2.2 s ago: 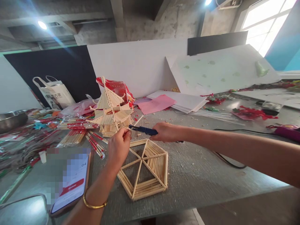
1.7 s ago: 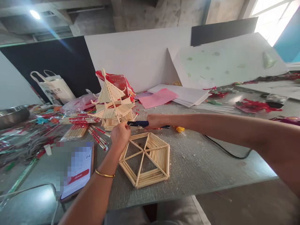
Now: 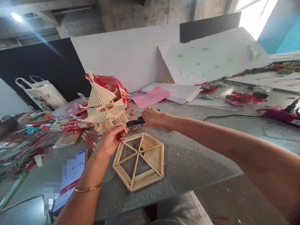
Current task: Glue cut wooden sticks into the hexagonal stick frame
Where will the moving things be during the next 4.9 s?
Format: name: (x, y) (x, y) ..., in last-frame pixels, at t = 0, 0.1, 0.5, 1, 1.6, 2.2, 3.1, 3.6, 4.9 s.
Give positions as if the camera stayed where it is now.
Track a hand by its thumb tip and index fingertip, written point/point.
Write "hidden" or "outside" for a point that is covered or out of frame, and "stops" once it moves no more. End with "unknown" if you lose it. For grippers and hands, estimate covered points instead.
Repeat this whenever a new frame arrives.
yellow hot glue gun: (187, 119) (187, 119) (187, 119) (187, 119) (187, 119) (169, 123) (170, 121) (171, 122) (171, 118)
short wooden stick: (126, 129) (125, 128) (144, 151) (147, 166) (147, 167) (147, 167) (145, 167) stops
left hand: (125, 127)/(126, 129) (125, 126)/(126, 128) (142, 155)/(144, 154) (142, 167)/(145, 171) (142, 168)/(144, 174) (141, 168)/(145, 173) (140, 167)/(142, 171) stops
right hand: (140, 127)/(144, 120) (142, 127)/(145, 118) (134, 132)/(140, 122) (144, 138)/(145, 129) (150, 146)/(149, 138) (165, 122)/(162, 117) (178, 125)/(174, 124) (180, 125)/(174, 123) (181, 123)/(174, 119)

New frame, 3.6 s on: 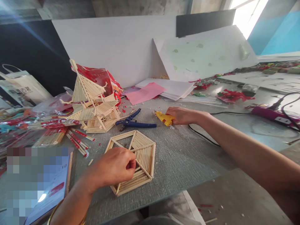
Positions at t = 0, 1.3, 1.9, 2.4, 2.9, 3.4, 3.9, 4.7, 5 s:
yellow hot glue gun: (165, 119) (166, 115) (165, 119) (165, 117) (166, 113) (165, 135) (165, 139) (165, 139) (163, 137)
short wooden stick: (136, 168) (136, 166) (137, 166) (137, 152) (129, 132) (134, 132) (133, 131) (134, 131) (128, 127)
left hand: (129, 168)/(131, 173) (131, 167)/(132, 171) (132, 166)/(134, 172) (137, 156)/(135, 158) (131, 134)/(130, 135) (132, 132)/(133, 134) (131, 131)/(132, 133) (132, 132)/(133, 134) (127, 130)/(126, 129)
right hand: (173, 122)/(168, 120) (175, 120)/(168, 116) (172, 124)/(168, 120) (172, 122)/(167, 118) (167, 120)/(164, 115) (165, 133)/(164, 133) (165, 137)/(164, 137) (165, 137)/(169, 139) (163, 135)/(166, 135)

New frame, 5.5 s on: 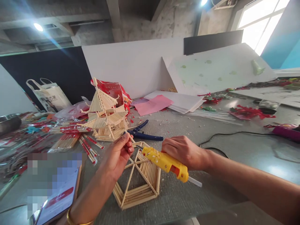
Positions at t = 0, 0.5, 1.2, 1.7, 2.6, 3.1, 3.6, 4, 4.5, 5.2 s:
yellow hot glue gun: (166, 163) (165, 163) (164, 163) (164, 162) (172, 128) stops
short wooden stick: (132, 139) (133, 141) (132, 140) (132, 141) (146, 171) (144, 181) stops
left hand: (129, 135)/(129, 136) (131, 137)/(131, 138) (131, 136)/(131, 138) (132, 137)/(130, 139) (146, 174)/(144, 175) (141, 179)/(142, 185) (138, 180)/(140, 188) (137, 182)/(138, 189) (139, 183)/(139, 190) (140, 181)/(140, 189)
right hand: (166, 155)/(168, 157) (165, 156)/(167, 157) (165, 155)/(167, 157) (166, 154)/(168, 157) (174, 132)/(175, 129) stops

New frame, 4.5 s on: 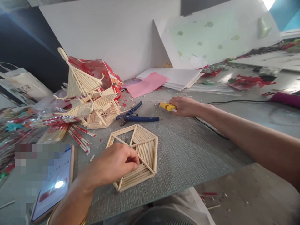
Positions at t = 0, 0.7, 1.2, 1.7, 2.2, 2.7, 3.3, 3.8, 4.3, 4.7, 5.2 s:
yellow hot glue gun: (168, 107) (168, 107) (169, 111) (174, 110) stops
short wooden stick: (139, 165) (139, 164) (139, 164) (139, 165) (139, 165) (139, 165) (140, 165) (140, 165) (140, 164) (137, 154) (132, 140)
left hand: (136, 166)/(137, 172) (137, 164)/(138, 170) (135, 164)/(138, 171) (134, 165)/(137, 171) (133, 166)/(136, 170) (133, 165)/(137, 170) (134, 166)/(137, 171) (133, 167)/(138, 171) (135, 165)/(139, 170) (136, 159)/(137, 164) (130, 141)/(131, 146)
right hand: (172, 112)/(172, 109) (172, 112)/(172, 109) (178, 115)/(172, 111) (175, 101)/(166, 96) (158, 179)/(158, 171) (155, 179)/(155, 169) (156, 177)/(154, 169) (156, 179)/(154, 169) (156, 184)/(154, 168) (155, 181)/(156, 164) (156, 182)/(158, 172)

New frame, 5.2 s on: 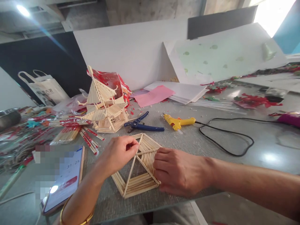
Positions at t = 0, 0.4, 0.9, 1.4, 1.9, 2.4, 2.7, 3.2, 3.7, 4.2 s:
hexagonal stick frame: (137, 164) (137, 164) (137, 164) (137, 164) (136, 151) (118, 127) (127, 133) (131, 143) stops
short wooden stick: (139, 146) (142, 169) (143, 170) hidden hidden hidden hidden hidden hidden hidden
left hand: (138, 147)/(137, 152) (138, 169)/(142, 173) (140, 171)/(142, 175) (145, 190)/(145, 182) (125, 170)/(131, 157) (104, 134)/(103, 129) (106, 139)/(105, 131) (112, 145)/(108, 138) (111, 146)/(109, 142) (110, 146)/(109, 141)
right hand: (160, 189)/(162, 180) (159, 191)/(160, 180) (159, 190)/(159, 180) (158, 182)/(162, 180) (166, 159)/(159, 148) (133, 112)/(136, 111) (122, 108)/(125, 107) (124, 118)/(129, 116) stops

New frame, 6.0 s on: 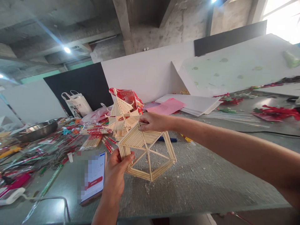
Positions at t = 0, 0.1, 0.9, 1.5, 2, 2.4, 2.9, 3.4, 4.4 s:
hexagonal stick frame: (147, 151) (147, 151) (147, 151) (147, 152) (147, 151) (147, 152) (147, 152) (147, 152) (130, 143)
left hand: (134, 154)/(130, 148) (134, 154)/(130, 149) (133, 154)/(129, 149) (133, 153)/(128, 147) (133, 153)/(128, 147) (133, 153)/(129, 148) (128, 152)/(127, 147) (118, 148)/(124, 146) (101, 158)/(106, 154)

